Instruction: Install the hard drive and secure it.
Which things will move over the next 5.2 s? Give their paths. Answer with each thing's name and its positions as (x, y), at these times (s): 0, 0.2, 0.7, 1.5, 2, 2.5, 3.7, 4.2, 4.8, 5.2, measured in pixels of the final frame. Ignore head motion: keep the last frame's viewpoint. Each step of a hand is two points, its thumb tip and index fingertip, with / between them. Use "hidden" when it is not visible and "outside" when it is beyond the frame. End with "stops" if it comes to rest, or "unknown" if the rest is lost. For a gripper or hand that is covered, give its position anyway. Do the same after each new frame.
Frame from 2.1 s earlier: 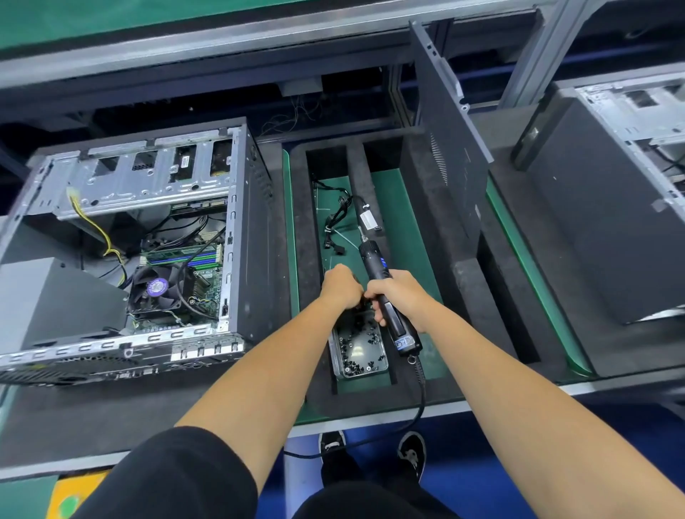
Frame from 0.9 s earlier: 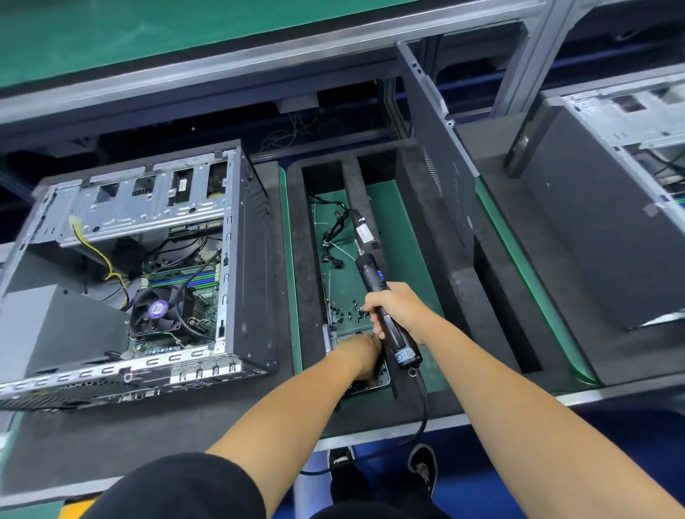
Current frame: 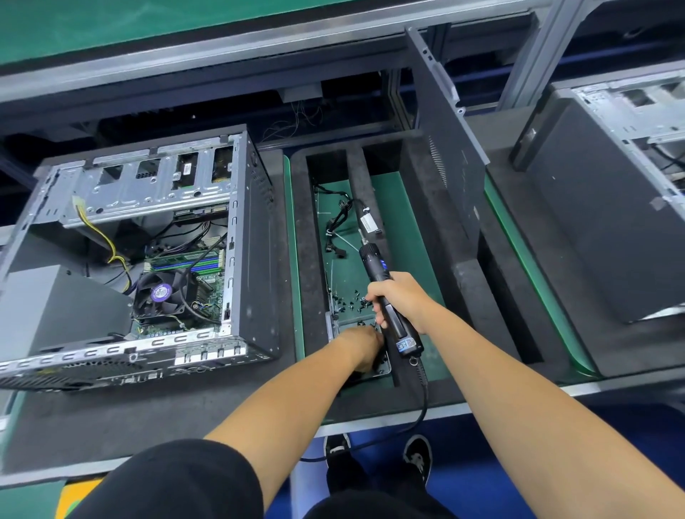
left hand: (360, 353)/(371, 341) (359, 352)/(372, 341) (358, 352)/(368, 345) (359, 321)/(369, 323) (354, 320)/(361, 309) (352, 339)/(359, 332) (362, 340)/(367, 337) (349, 275)/(359, 275) (346, 242)/(353, 238) (350, 234)/(348, 238)

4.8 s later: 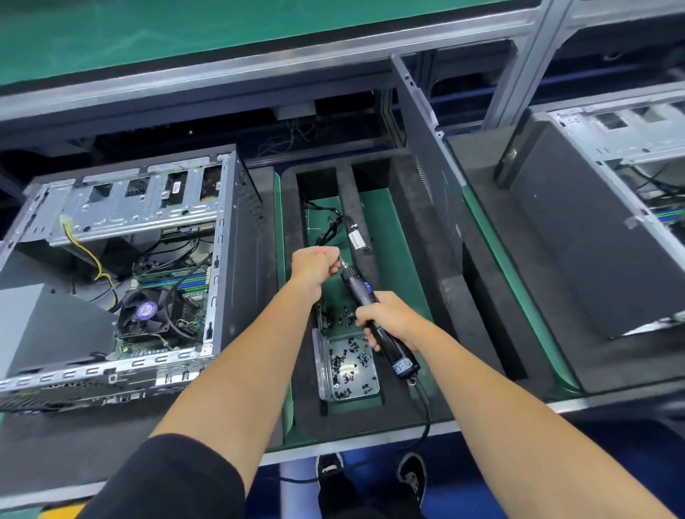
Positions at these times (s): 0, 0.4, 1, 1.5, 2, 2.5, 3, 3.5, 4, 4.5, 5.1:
black corded electric screwdriver: (377, 319) (377, 319) (368, 290) (264, 236) (121, 149) (169, 91) (154, 78) (148, 76) (123, 75) (108, 81) (107, 73)
small screw: (339, 259) (340, 262) hidden hidden hidden (120, 183) (160, 201) (151, 189) (157, 197) (114, 187) (109, 180)
left hand: (333, 259)/(339, 255) (337, 250)/(335, 255) (335, 210)/(339, 217) (238, 164)/(237, 165) (112, 149)/(110, 147) (130, 193)/(118, 194) (167, 204)/(163, 213) (157, 190)/(151, 201) (159, 199)/(151, 193) (124, 184)/(109, 208) (144, 179)/(148, 176)
right hand: (358, 324)/(364, 313) (360, 324)/(365, 314) (341, 293)/(349, 284) (265, 210)/(231, 189) (58, 122)/(74, 164) (126, 63)/(150, 71) (118, 36)/(131, 52) (101, 50)/(127, 63) (78, 53)/(102, 66) (63, 65)/(85, 78) (65, 60)/(87, 75)

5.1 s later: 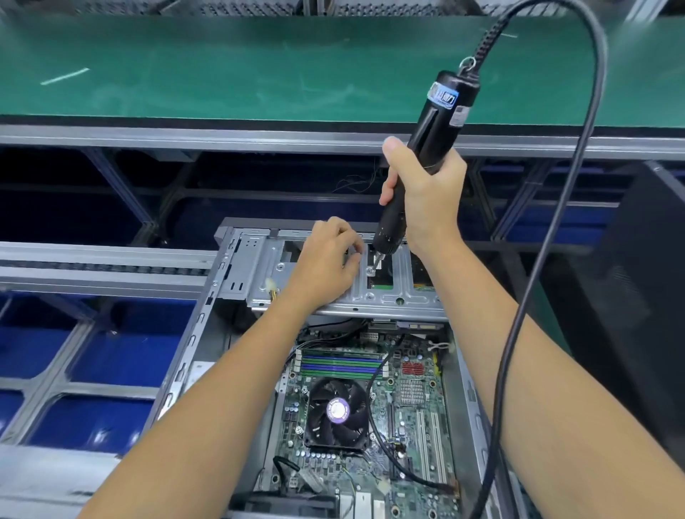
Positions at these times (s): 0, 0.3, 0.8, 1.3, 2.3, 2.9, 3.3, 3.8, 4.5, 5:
black corded electric screwdriver: (425, 163) (408, 164) (406, 166) (392, 171) (400, 173) (590, 174) (671, 306) (649, 386) (633, 396) (631, 393)
left hand: (356, 251)/(359, 248) (357, 250)/(358, 249) (356, 253)/(361, 252) (369, 268)/(365, 265) (372, 269)/(370, 270) (373, 268)/(361, 280) (526, 311)/(509, 312) (530, 399)/(521, 398) (504, 424)/(501, 394) (510, 425)/(509, 403)
right hand: (384, 142)/(398, 159) (369, 146)/(383, 162) (368, 149)/(382, 164) (355, 162)/(369, 173) (362, 154)/(376, 175) (550, 131)/(557, 159) (640, 254)/(638, 295) (631, 354)/(618, 396) (606, 369)/(609, 399) (606, 368)/(605, 396)

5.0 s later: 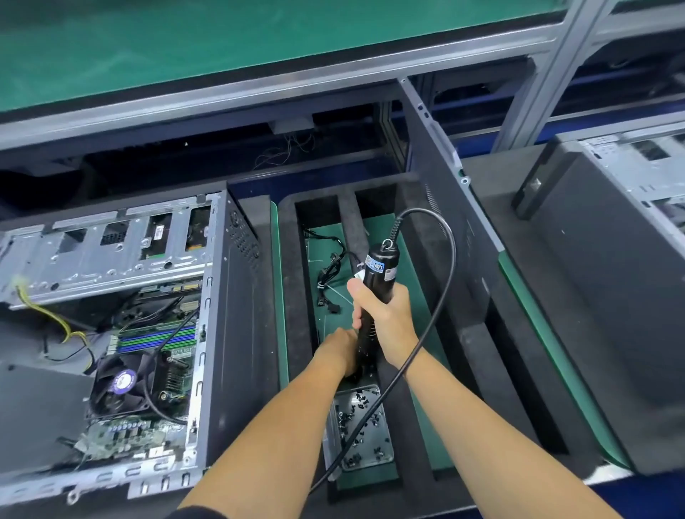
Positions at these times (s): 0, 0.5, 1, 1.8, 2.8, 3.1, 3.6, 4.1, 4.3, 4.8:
black corded electric screwdriver: (375, 300) (373, 298) (378, 299) (378, 296) (195, 67) (65, 63) (61, 63) (97, 65) (97, 73) (126, 83)
small screw: hidden hidden hidden hidden hidden (111, 221) (129, 213) (140, 210) (142, 213) (160, 214)
left hand: (347, 353)/(354, 334) (344, 339)/(342, 324) (346, 346)/(353, 339) (355, 336)/(356, 341) (192, 202)/(198, 197) (114, 213)/(116, 203) (128, 215)/(128, 204) (140, 218)/(140, 205) (146, 219)/(140, 205) (168, 225)/(162, 211)
right hand: (348, 283)/(359, 308) (346, 274)/(355, 299) (350, 276)/(363, 305) (351, 272)/(363, 299) outside/(169, 43) outside/(38, 45) outside/(41, 51) outside/(79, 54) (21, 2)/(88, 64) (60, 21)/(106, 62)

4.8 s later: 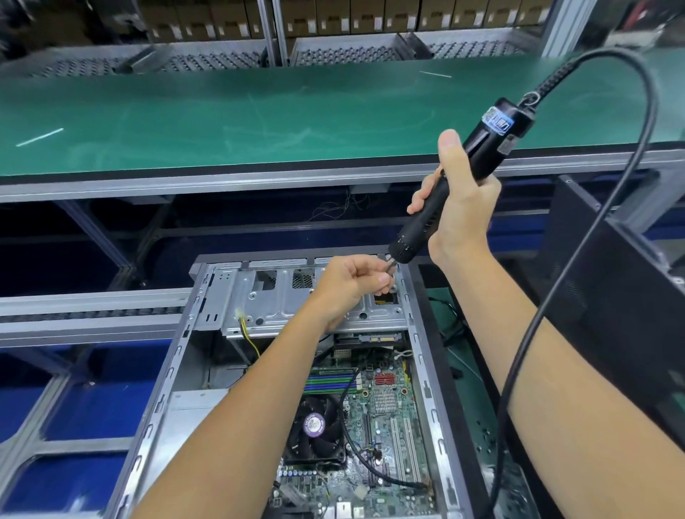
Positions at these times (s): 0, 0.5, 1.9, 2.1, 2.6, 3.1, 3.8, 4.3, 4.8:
black corded electric screwdriver: (460, 181) (466, 183) (458, 181) (448, 182) (416, 194) (421, 198) (413, 201) (411, 204) (404, 206)
small screw: (385, 272) (388, 275) (389, 275) (397, 278) (395, 281) stops
left hand: (386, 281)/(393, 270) (386, 281)/(397, 268) (385, 278)/(401, 273) (366, 265)/(380, 264) (368, 276)/(373, 276) (370, 277)/(378, 275) (369, 278)/(377, 276) (370, 278)/(379, 277) (380, 284)/(381, 275)
right hand: (437, 138)/(440, 163) (443, 140)/(443, 168) (433, 134)/(432, 165) (416, 143)/(425, 169) (384, 169)/(391, 191) (389, 172)/(396, 195) (382, 185)/(392, 208) (379, 194)/(387, 216) (372, 199)/(383, 218)

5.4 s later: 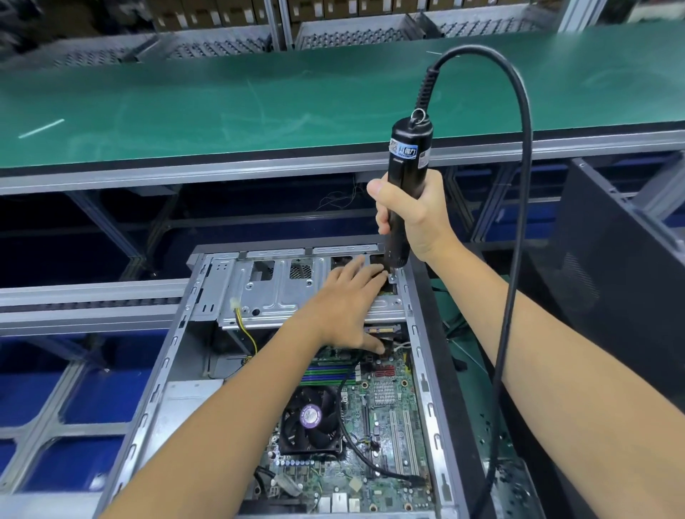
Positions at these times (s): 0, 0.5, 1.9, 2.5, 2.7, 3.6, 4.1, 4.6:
black corded electric screwdriver: (405, 192) (405, 193) (604, 316) (589, 371) (580, 374) (565, 367) (628, 314) (625, 207)
left hand: (388, 346)/(384, 266) (380, 336)/(380, 275) (483, 298)/(454, 311) (488, 392)/(487, 386) (484, 400)/(483, 393) (497, 407)/(503, 401) (527, 317)/(549, 331) (469, 262)/(487, 264)
right hand: (369, 181)/(383, 205) (370, 185)/(384, 205) (568, 279)/(580, 301) (560, 344)/(570, 367) (553, 346)/(562, 368) (537, 340)/(545, 361) (596, 285)/(597, 317) (596, 163)/(581, 205)

